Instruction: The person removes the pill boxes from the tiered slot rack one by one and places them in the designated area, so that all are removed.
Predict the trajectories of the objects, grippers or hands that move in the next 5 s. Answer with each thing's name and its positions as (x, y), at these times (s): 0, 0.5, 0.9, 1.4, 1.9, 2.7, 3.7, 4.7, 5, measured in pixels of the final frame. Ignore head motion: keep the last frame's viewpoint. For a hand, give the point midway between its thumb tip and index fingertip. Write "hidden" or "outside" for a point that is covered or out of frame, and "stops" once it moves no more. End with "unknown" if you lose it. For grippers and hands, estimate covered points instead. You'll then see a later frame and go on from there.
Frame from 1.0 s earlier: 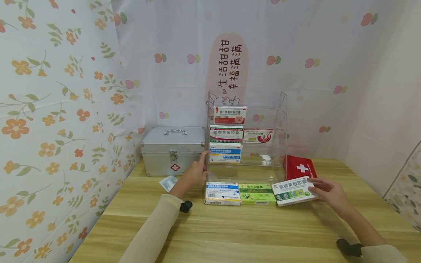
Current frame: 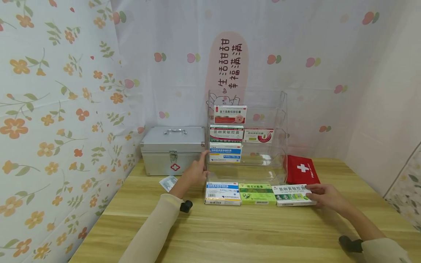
right hand: (309, 192) (309, 193) (308, 194) (309, 193) (309, 186) (281, 173) (247, 152) (238, 152) (239, 154)

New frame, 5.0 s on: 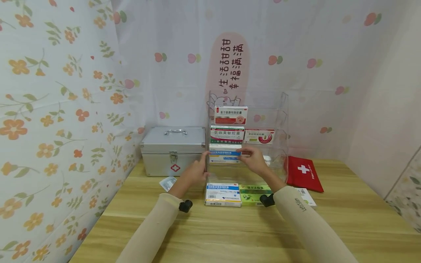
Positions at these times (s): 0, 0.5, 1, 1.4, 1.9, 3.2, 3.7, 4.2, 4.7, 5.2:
blue, white and yellow pill box: (225, 153) (228, 151) (233, 147) (239, 147) (239, 158) (238, 188) (238, 199) (237, 208) (236, 213) (233, 216)
right hand: (239, 155) (242, 152) (247, 147) (255, 148) (256, 159) (256, 185) (255, 194) (254, 202) (252, 206) (249, 211)

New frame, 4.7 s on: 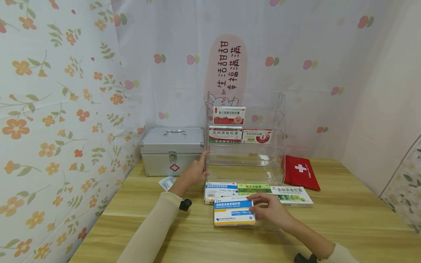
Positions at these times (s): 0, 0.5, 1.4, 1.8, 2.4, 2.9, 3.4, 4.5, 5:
blue, white and yellow pill box: (234, 211) (231, 214) (225, 214) stops
right hand: (250, 204) (247, 209) (240, 210) (240, 210) (239, 211) (247, 200) (255, 188) (265, 156) (261, 145)

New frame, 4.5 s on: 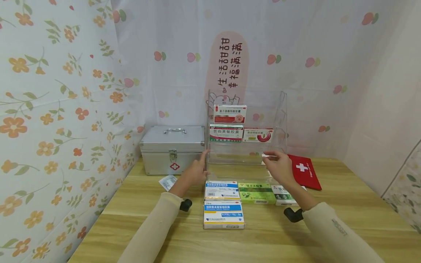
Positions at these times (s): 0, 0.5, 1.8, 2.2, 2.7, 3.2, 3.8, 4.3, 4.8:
white pill box with red swirl: (258, 135) (258, 135) (258, 135) (257, 135) (257, 135) (258, 135) (260, 128) (266, 128) (264, 136)
right hand: (266, 156) (263, 144) (267, 132) (268, 133) (269, 135) (272, 133) (274, 124) (278, 124) (278, 132)

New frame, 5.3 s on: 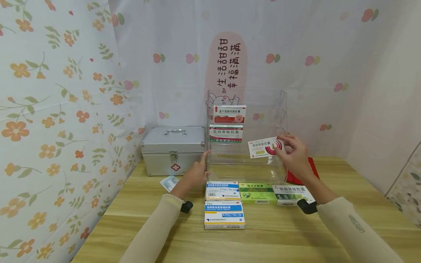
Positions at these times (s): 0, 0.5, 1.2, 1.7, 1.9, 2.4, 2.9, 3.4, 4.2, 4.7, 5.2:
white pill box with red swirl: (265, 147) (264, 158) (264, 173) (267, 187) (268, 191) (268, 203) (267, 208) (263, 209) stops
right hand: (279, 143) (278, 154) (279, 169) (282, 182) (283, 187) (280, 198) (281, 205) (275, 208) (273, 210) (279, 199) (272, 179)

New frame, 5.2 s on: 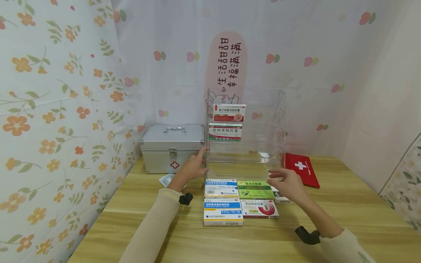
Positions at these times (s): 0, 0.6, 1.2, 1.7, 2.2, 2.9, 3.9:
right hand: (271, 177) (269, 157) (260, 145) (253, 138) (247, 136) (242, 133) (238, 133)

